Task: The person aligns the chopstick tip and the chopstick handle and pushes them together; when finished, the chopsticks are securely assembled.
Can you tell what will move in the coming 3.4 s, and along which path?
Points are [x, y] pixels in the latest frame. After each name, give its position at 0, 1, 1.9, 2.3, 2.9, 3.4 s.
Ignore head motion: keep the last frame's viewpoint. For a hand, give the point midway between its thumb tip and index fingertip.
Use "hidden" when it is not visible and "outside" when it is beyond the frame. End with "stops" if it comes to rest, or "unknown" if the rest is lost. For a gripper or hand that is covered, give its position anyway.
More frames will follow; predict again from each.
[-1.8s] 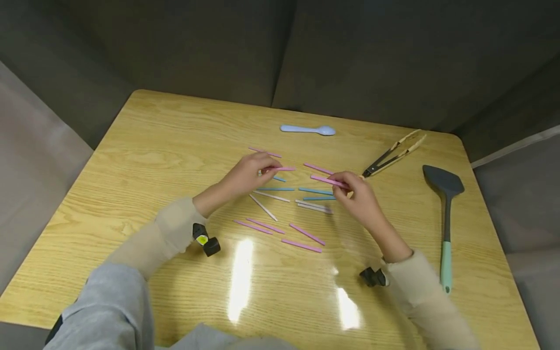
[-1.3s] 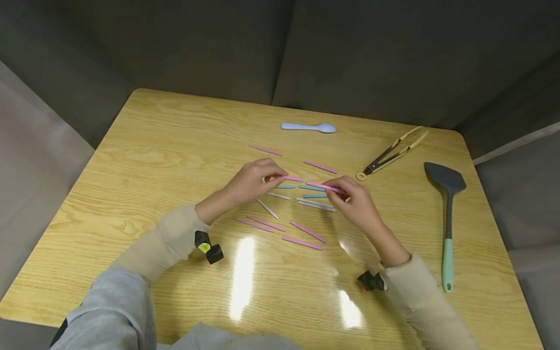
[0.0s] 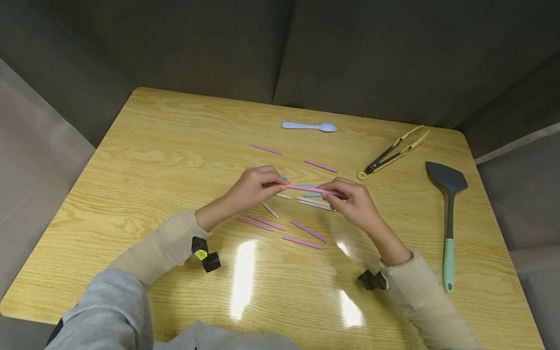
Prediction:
pink chopstick tip: [289, 187] [287, 188] [205, 165] [177, 176] [175, 177] [174, 179]
pink chopstick handle: [322, 192] [319, 193] [224, 143] [189, 155] stops
left hand: [295, 187] [295, 189] [215, 170] [184, 179] [218, 157] [273, 150]
right hand: [327, 192] [327, 194] [351, 165] [348, 165] [346, 167] [339, 166]

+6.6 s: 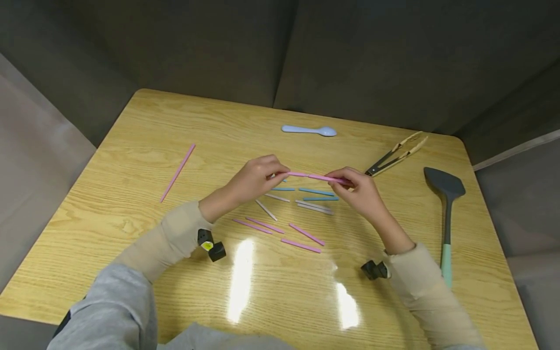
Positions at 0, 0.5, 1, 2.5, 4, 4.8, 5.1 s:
pink chopstick tip: [292, 174] [291, 177] [291, 180] [264, 167] hidden [173, 185] [173, 185]
pink chopstick handle: [327, 179] [325, 183] [326, 185] [294, 157] [193, 152] stops
left hand: [297, 176] [298, 179] [298, 182] [261, 172] [196, 172] [280, 175] [281, 176]
right hand: [336, 182] [334, 184] [335, 187] [338, 171] [331, 185] [322, 190] [319, 191]

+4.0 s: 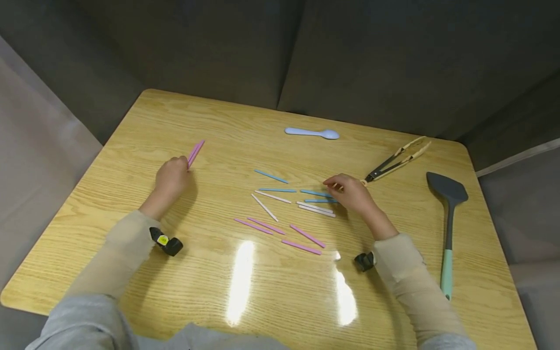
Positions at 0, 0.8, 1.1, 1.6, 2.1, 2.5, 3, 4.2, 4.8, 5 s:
blue chopstick tip: [272, 177] [276, 178] [278, 181] [278, 178] [280, 168] [284, 165] [290, 180] stops
blue chopstick handle: [318, 193] [314, 193] [313, 192] [314, 191] [324, 181] [331, 181] [326, 184] [322, 185] stops
left hand: [199, 171] [282, 176] [283, 177] [283, 174] [287, 168] [291, 167] [296, 181] stops
right hand: [333, 187] [324, 192] [320, 192] [321, 191] [330, 182] [336, 180] [330, 184] stops

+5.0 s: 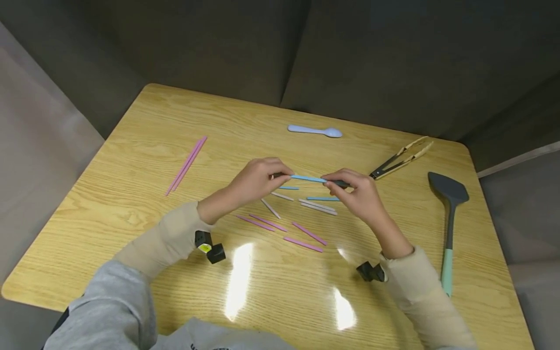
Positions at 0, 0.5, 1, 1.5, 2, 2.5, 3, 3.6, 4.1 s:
blue chopstick tip: [294, 177] [292, 177] [225, 148] [194, 155] [192, 163] [188, 171] stops
blue chopstick handle: [326, 181] [326, 178] [250, 130] [208, 137] [205, 143] stops
blue chopstick handle: [323, 198] [323, 198] [323, 198] [323, 200] [324, 199] [328, 183] [330, 179] stops
left hand: [300, 179] [285, 175] [229, 155] [201, 160] [198, 167] [201, 165] [270, 175] [289, 185] [289, 183]
right hand: [331, 182] [339, 177] [346, 191] [341, 199] [339, 198] [344, 185] stops

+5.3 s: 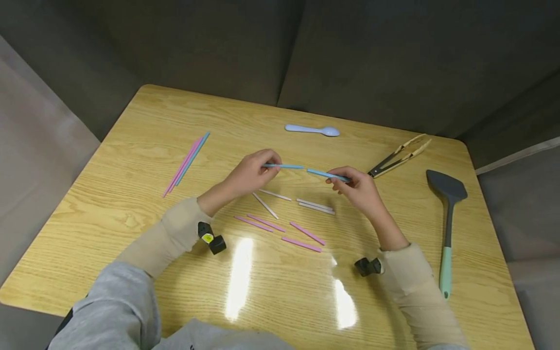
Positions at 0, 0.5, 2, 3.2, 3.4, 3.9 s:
blue chopstick tip: [283, 166] [285, 169] [290, 166] [228, 157] [209, 160] [191, 164]
blue chopstick handle: [327, 175] [327, 176] [330, 173] [249, 133] [226, 139] [203, 144]
left hand: [289, 168] [290, 171] [297, 169] [234, 163] [216, 164] [197, 168]
right hand: [337, 177] [334, 178] [335, 176] [325, 201] [322, 205] [321, 207]

